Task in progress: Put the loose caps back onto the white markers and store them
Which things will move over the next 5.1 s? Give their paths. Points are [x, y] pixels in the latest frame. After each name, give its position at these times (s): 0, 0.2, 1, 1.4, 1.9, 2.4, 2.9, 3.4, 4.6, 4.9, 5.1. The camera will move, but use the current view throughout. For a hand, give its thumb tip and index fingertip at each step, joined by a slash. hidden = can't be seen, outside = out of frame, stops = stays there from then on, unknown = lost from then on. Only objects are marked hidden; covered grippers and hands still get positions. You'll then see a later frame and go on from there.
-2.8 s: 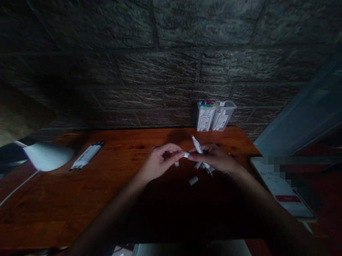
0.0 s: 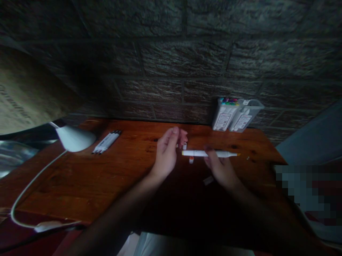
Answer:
white marker with yellow tips: [208, 154] [214, 148] [161, 112] [166, 112] [196, 131] [199, 135] [199, 133] [198, 143] [194, 135] [189, 140] [184, 141]
white cap with yellow end: hidden hidden [176, 146] [180, 128] [235, 119] [224, 124] [225, 124] [217, 144] [217, 137] [209, 145] [217, 135]
white cap with yellow end: [187, 153] [195, 147] hidden hidden [180, 138] [182, 139] [182, 137] [182, 142] [174, 131] [170, 136] [169, 135]
left hand: [176, 129]/[187, 136] [197, 148]/[198, 141] [160, 121]/[161, 123] [163, 123]/[166, 124] [186, 140]/[186, 136] [188, 142]/[188, 138] [187, 143]/[187, 137] [184, 137]/[184, 144] [180, 129]/[179, 133] [174, 128]/[171, 144] [170, 125]/[170, 143]

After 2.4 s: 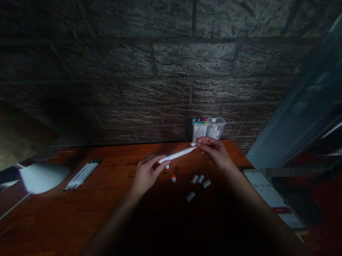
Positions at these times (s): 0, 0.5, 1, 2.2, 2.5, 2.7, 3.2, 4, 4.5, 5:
white marker with yellow tips: [178, 154] [177, 152] [177, 162] [173, 155] [168, 161] [164, 162] [164, 164] [213, 105] [198, 115] hidden
white cap with yellow end: [196, 143] [196, 143] [192, 161] [191, 155] [185, 163] [190, 154] [204, 130] [224, 93] [201, 110] hidden
white cap with yellow end: [163, 160] [163, 158] [163, 163] [154, 155] [150, 159] [150, 159] [173, 140] [202, 117] hidden hidden
left hand: [168, 163]/[169, 158] [168, 163]/[168, 157] [164, 158]/[165, 164] [159, 152]/[159, 155] [154, 151]/[152, 167] [150, 150]/[151, 166] [154, 151]/[158, 150] [160, 155]/[159, 150] stops
right hand: [198, 144]/[198, 141] [197, 147]/[196, 143] [187, 155]/[198, 166] [185, 154]/[186, 155] [182, 159]/[185, 169] [176, 168]/[175, 172] [172, 174]/[172, 176] [207, 110]/[211, 109] [198, 117]/[199, 115] [199, 118]/[198, 120]

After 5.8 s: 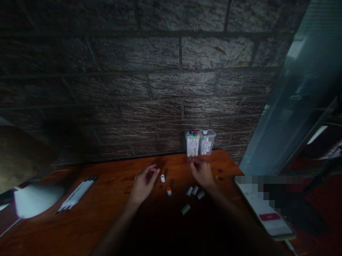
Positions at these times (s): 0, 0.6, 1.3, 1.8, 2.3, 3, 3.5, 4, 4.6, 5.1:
white marker with dark tips: hidden hidden hidden hidden [125, 179] [152, 171] [150, 166] [152, 169] [152, 171] [151, 173]
white cap with blue end: [189, 191] [189, 191] [189, 191] [189, 191] [189, 191] [186, 190] [177, 174] [174, 179] [175, 180] [182, 169]
left hand: [159, 171]/[158, 167] [158, 172]/[157, 167] [137, 169]/[138, 169] [93, 189]/[89, 185] [128, 175]/[125, 175] [150, 172]/[151, 165] [148, 169]/[150, 161] [150, 169]/[151, 164] [149, 172]/[150, 164] [151, 172]/[151, 167]
right hand: [190, 159]/[190, 167] [188, 161]/[189, 171] [191, 161]/[191, 166] [191, 161]/[191, 168] [185, 169]/[183, 171] [187, 192]/[183, 191] [179, 181]/[177, 174] [175, 185]/[175, 176] [176, 185]/[175, 177] [183, 174]/[182, 167]

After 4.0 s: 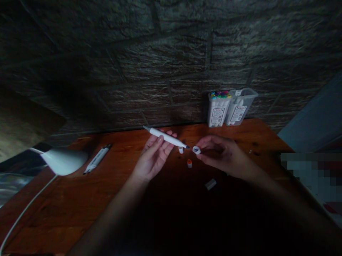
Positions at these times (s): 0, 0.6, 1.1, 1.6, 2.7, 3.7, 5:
white marker with dark tips: [166, 137] [167, 140] [165, 141] [177, 156] [178, 156] [181, 154] [197, 149]
white cap with blue end: [197, 150] [198, 152] [206, 139] [204, 143] hidden [205, 158] [205, 158]
left hand: [163, 137]/[164, 131] [163, 140]/[163, 130] [165, 140]/[165, 135] [187, 164]/[180, 156] [188, 166]/[179, 156] [189, 161]/[185, 153] [191, 161]/[196, 152]
right hand: [199, 157]/[197, 147] [199, 157]/[198, 148] [208, 145]/[206, 136] [207, 139]/[204, 144] [201, 157]/[204, 160] unknown

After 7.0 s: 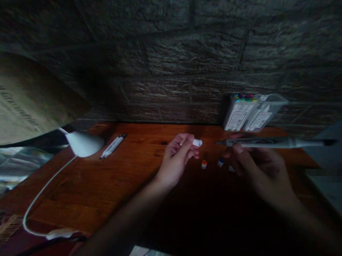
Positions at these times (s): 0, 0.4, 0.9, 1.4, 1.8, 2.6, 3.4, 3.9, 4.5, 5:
white marker with dark tips: [270, 143] [261, 154] [258, 151] [259, 157] [260, 154] [250, 156] [240, 146] [233, 156] stops
white cap with dark blue end: [197, 142] [201, 146] [203, 149] [202, 149] [202, 149] [201, 149] [198, 145] [199, 145] [178, 161] [173, 162]
white dual-tip marker: [112, 146] [112, 146] [112, 146] [112, 146] [112, 146] [112, 146] [112, 146] [112, 146] [112, 146] [125, 150]
left hand: [194, 137]/[195, 139] [200, 142]/[202, 147] [201, 143]/[206, 146] [200, 144]/[205, 146] [200, 144]/[205, 146] [202, 144]/[205, 147] [197, 140]/[200, 141] [203, 145]/[200, 142] [178, 164]/[177, 162] [119, 141]/[116, 137]
right hand: [231, 147]/[226, 144] [223, 159]/[220, 149] [223, 158]/[219, 152] [223, 161]/[219, 151] [224, 159]/[219, 150] [220, 162]/[214, 150] [235, 149]/[243, 159] [232, 148]/[234, 149] [234, 151]/[232, 151] [232, 148]/[229, 149]

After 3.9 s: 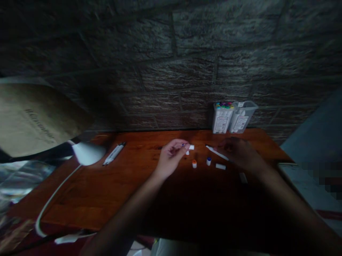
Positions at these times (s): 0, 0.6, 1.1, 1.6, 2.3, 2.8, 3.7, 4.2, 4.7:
white cap with dark blue end: [190, 147] [174, 163] [170, 164] [170, 164] hidden hidden hidden hidden hidden
white dual-tip marker: [113, 154] [113, 154] [126, 156] [140, 159] [196, 151] [201, 153] [197, 151] [195, 148] [198, 151]
white dual-tip marker: [115, 154] [115, 154] [115, 156] [143, 160] [205, 149] [209, 152] [219, 151] stops
left hand: [191, 146]/[190, 144] [174, 165]/[173, 164] [122, 148]/[120, 145] [144, 162]/[140, 163] [206, 154]/[207, 150] [209, 159]/[210, 153] [199, 147]/[200, 144] [195, 143]/[197, 141] [199, 147]/[199, 143]
right hand: [218, 148]/[221, 149] [221, 151]/[219, 151] [219, 148]/[218, 150] [217, 147]/[217, 150] [213, 146]/[210, 143] [211, 149]/[209, 146] [220, 143]/[218, 142] [218, 142]/[215, 144] [218, 143]/[214, 141]

